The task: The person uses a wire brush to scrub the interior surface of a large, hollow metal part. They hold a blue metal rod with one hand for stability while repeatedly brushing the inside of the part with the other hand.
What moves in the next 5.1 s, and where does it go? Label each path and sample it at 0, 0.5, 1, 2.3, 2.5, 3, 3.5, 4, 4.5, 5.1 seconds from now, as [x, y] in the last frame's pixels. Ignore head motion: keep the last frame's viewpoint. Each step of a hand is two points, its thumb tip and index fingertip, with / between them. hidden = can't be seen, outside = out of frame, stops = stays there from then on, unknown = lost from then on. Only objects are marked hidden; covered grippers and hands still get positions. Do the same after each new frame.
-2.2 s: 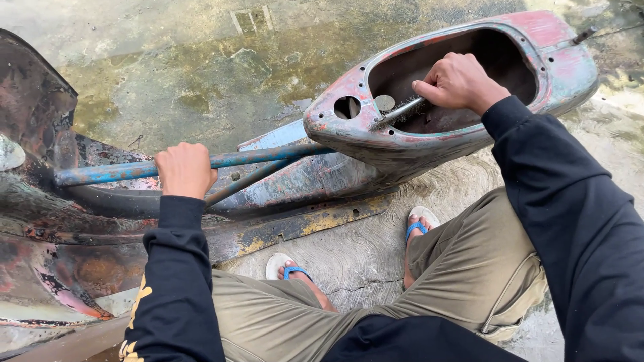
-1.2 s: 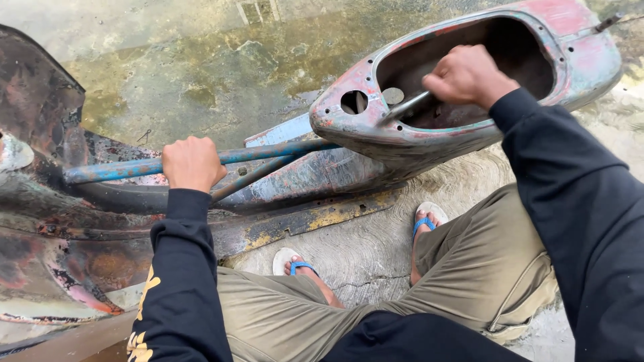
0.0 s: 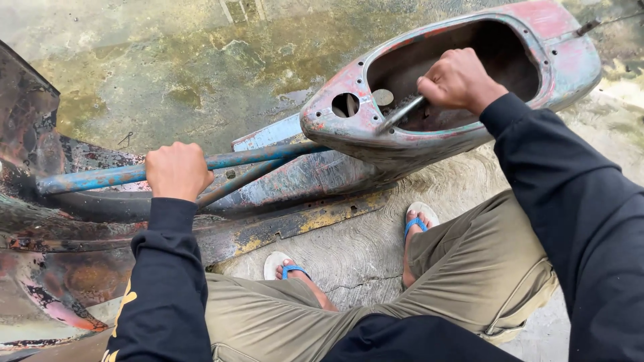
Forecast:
wire brush with red handle: [404, 111] [391, 132] [416, 71] [429, 93] [419, 99] [422, 114] [460, 128] [433, 116] [419, 106] [446, 95]
right hand: [426, 81]/[448, 88] [403, 98]/[426, 103] [432, 50]/[452, 89] [444, 116]/[434, 88] [435, 121]/[422, 99] [457, 136]/[436, 117] [498, 146]/[479, 132] [465, 135]/[450, 122] [441, 119]/[432, 110] [479, 110]/[470, 99]

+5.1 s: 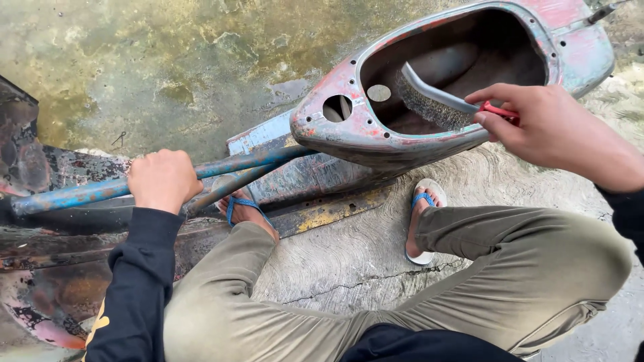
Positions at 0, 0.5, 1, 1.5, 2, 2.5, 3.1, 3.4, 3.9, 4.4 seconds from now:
wire brush with red handle: [445, 101] [414, 117] [455, 143] [450, 136] [424, 129] [431, 132] [423, 123] [422, 129] [425, 128] [442, 132]
right hand: [480, 118]/[471, 104] [443, 140]/[432, 128] [499, 165]/[482, 150] [488, 158]/[476, 142] [461, 148]/[449, 133] [473, 151]/[458, 134] [462, 140]/[450, 125] [460, 145]/[446, 130] [460, 152]/[451, 135] [481, 152]/[469, 136]

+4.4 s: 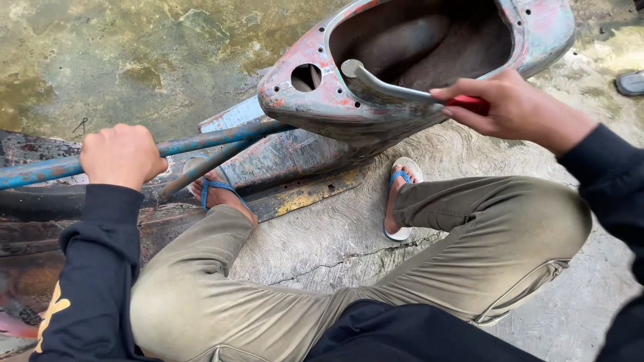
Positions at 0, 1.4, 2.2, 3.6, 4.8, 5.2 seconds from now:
wire brush with red handle: [411, 95] [470, 72] [470, 66] [443, 96] [359, 60] [364, 59]
right hand: [448, 113]/[437, 98] [491, 88]/[491, 86] [490, 85]/[494, 81] [466, 123]/[471, 114] [383, 79]/[376, 70] [390, 80]/[384, 75]

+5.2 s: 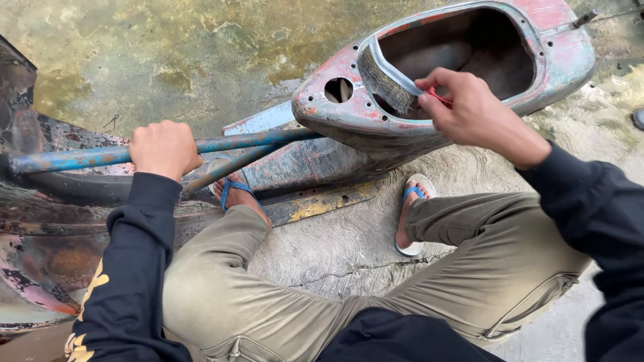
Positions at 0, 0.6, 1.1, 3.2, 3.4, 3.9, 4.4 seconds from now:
wire brush with red handle: [399, 79] [405, 83] [427, 98] [311, 117] [315, 111] [318, 110] [345, 104]
right hand: [422, 99]/[416, 95] [428, 96]/[421, 96] [473, 131]/[455, 105] [308, 75]/[353, 59] [308, 67]/[345, 56] [318, 69]/[350, 57] outside/[478, 10]

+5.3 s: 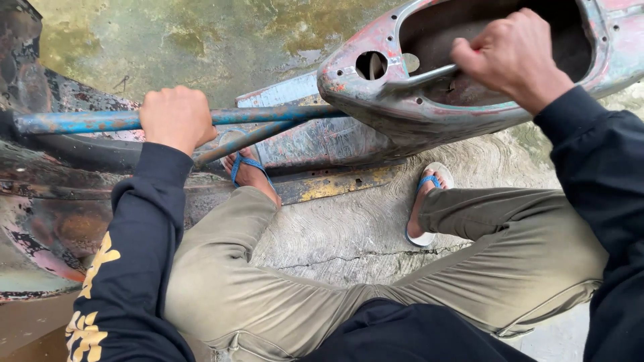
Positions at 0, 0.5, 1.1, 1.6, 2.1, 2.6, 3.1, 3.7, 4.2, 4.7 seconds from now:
wire brush with red handle: [428, 77] [413, 88] [478, 59] [473, 111] [468, 108] [447, 76] [457, 77] [511, 118] [515, 105] [500, 113]
right hand: [460, 44]/[481, 58] [450, 49]/[469, 63] [501, 93]/[505, 112] [503, 157]/[485, 114] [489, 156]/[481, 118] [474, 109]/[460, 82] [486, 111]/[467, 86] [550, 153]/[528, 126] [546, 143]/[531, 128] [526, 134]/[514, 115]

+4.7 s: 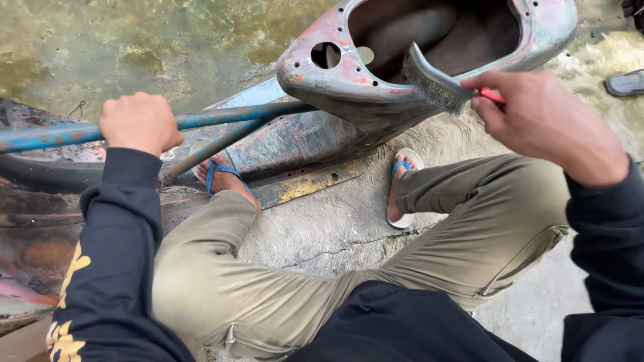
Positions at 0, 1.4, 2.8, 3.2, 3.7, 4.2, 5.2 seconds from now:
wire brush with red handle: [447, 83] [436, 93] [409, 43] [404, 52] [429, 84] [409, 79] [419, 60]
right hand: [471, 98]/[460, 84] [460, 115]/[447, 104] [431, 78]/[425, 69] [423, 84]/[421, 71] [457, 103]/[445, 89] [424, 119]/[422, 99] [427, 108]/[428, 78]

